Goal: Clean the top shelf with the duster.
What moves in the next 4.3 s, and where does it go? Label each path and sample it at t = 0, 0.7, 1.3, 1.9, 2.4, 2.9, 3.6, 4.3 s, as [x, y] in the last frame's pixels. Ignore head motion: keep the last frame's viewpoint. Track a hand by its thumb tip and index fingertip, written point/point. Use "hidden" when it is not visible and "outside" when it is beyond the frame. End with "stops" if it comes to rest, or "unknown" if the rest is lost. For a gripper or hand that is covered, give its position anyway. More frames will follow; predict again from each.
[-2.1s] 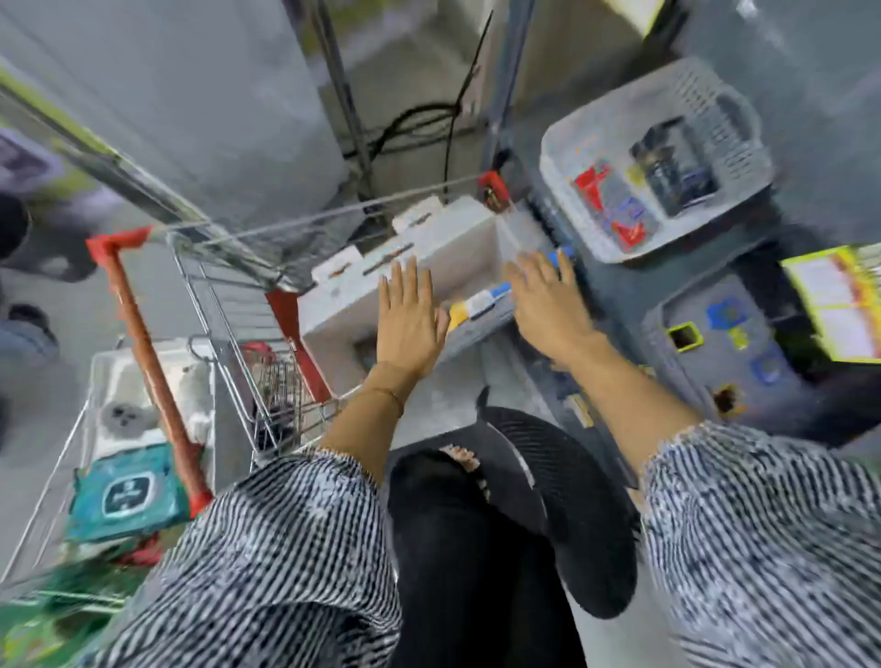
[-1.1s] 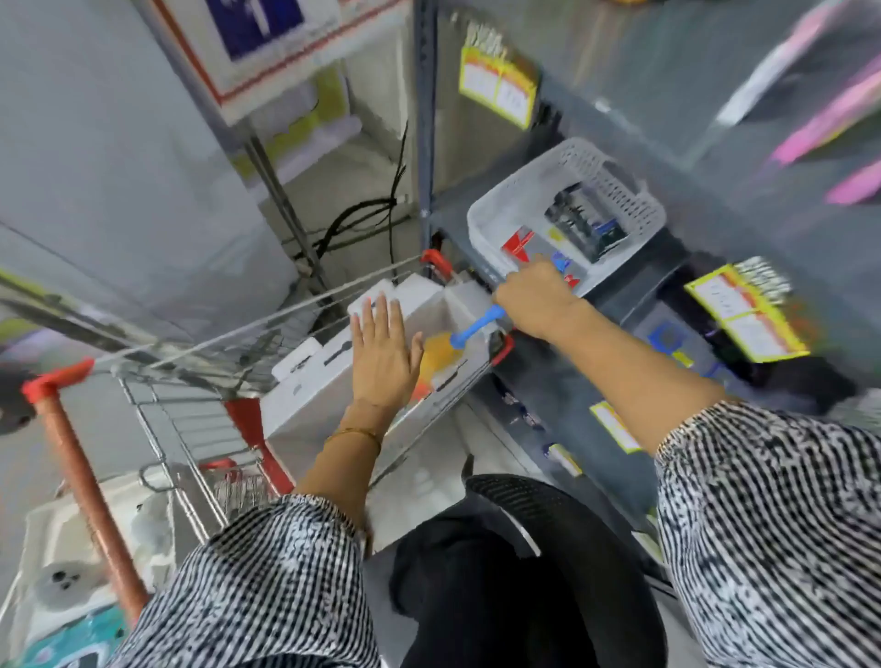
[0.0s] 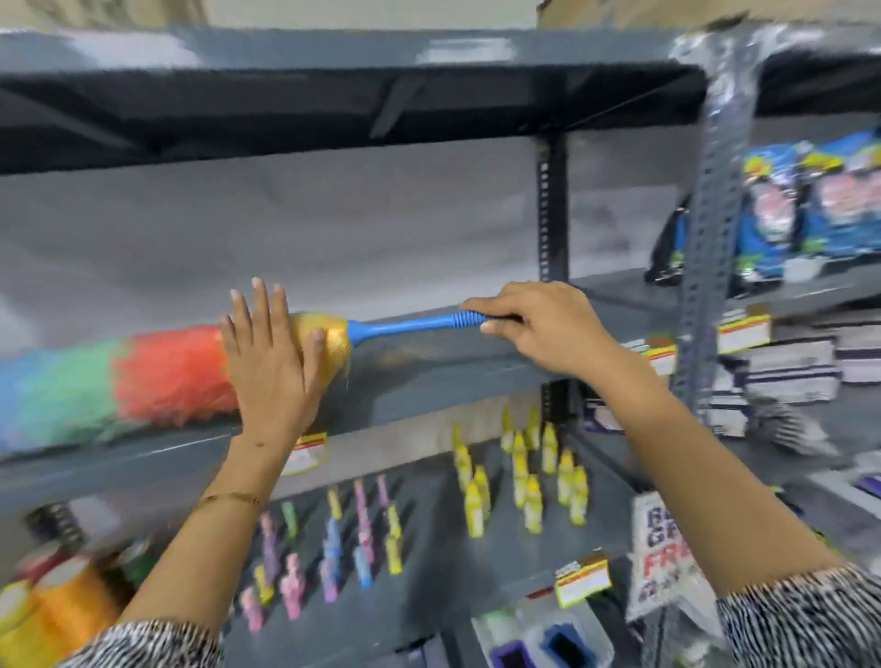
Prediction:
rainbow duster with blue handle: [262, 361] [599, 303] [625, 309] [545, 339] [606, 330] [439, 355] [414, 318] [402, 373]
left hand: [314, 323]/[276, 290] [456, 336]/[424, 309] [453, 347]/[424, 317] [453, 350]/[426, 320] [420, 351]/[391, 324] [386, 357]/[358, 332] [333, 370]/[305, 351] [300, 393]/[267, 370]
right hand: [481, 318]/[456, 294] [774, 356]/[756, 347] [718, 386]/[702, 361] [605, 392]/[596, 390] [673, 381]/[667, 376] [493, 439]/[477, 417] [533, 366]/[513, 346] [494, 450]/[484, 449]

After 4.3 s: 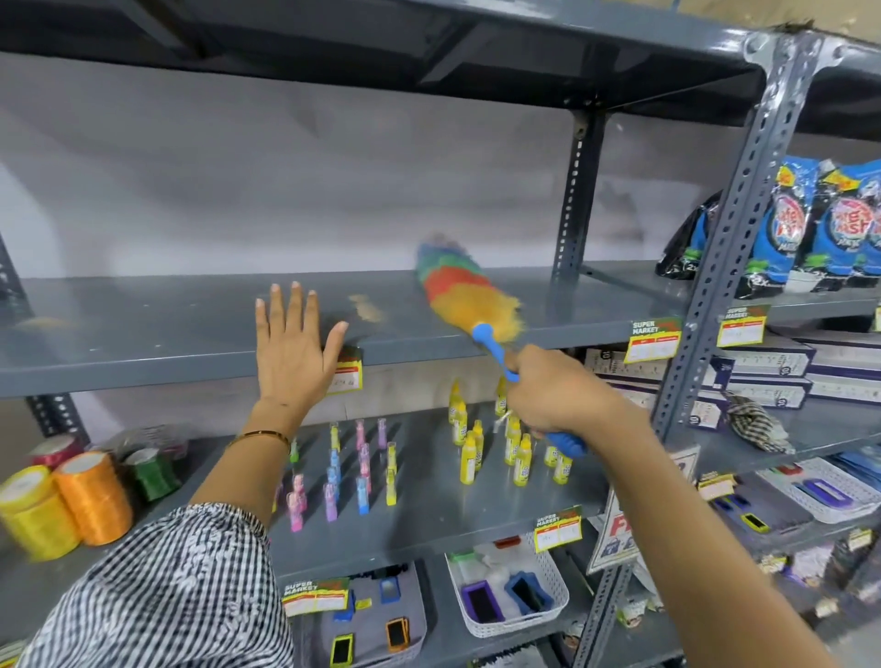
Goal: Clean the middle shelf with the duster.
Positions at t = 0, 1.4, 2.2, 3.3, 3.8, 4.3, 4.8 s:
rainbow duster with blue handle: [471, 306] [358, 306] [259, 249] [298, 280] [230, 344] [217, 271] [183, 276]
left hand: [344, 321]/[308, 296] [287, 325]/[233, 298] [290, 313]/[235, 275] [337, 313]/[301, 273] [348, 317]/[305, 269] [322, 303]/[278, 263] [321, 302]/[279, 265]
right hand: [529, 391]/[517, 390] [473, 327]/[451, 309] [416, 268]/[396, 256] [399, 285]/[395, 284] [401, 295]/[388, 290] [335, 273]/[330, 271] [300, 270]/[299, 270]

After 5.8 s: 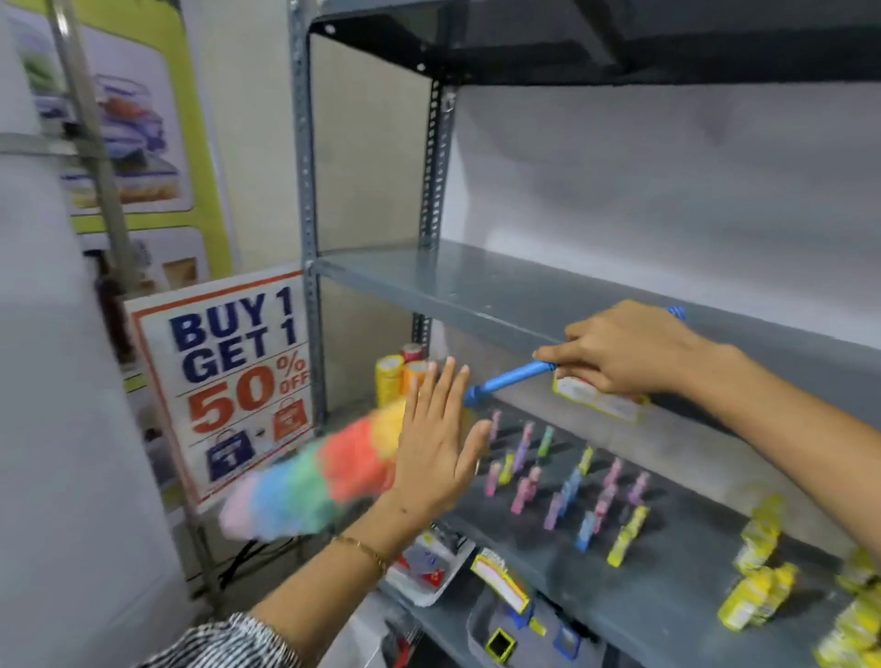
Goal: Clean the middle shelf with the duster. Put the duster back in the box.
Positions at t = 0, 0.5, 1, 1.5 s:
rainbow duster with blue handle: [392, 434] [279, 588] outside outside
left hand: [484, 410]/[463, 368] [288, 584]/[271, 584] [229, 655]/[207, 652] [263, 657]/[244, 659]
right hand: [549, 365]/[518, 349] [354, 508]/[343, 515] outside/[287, 667] outside/[307, 665]

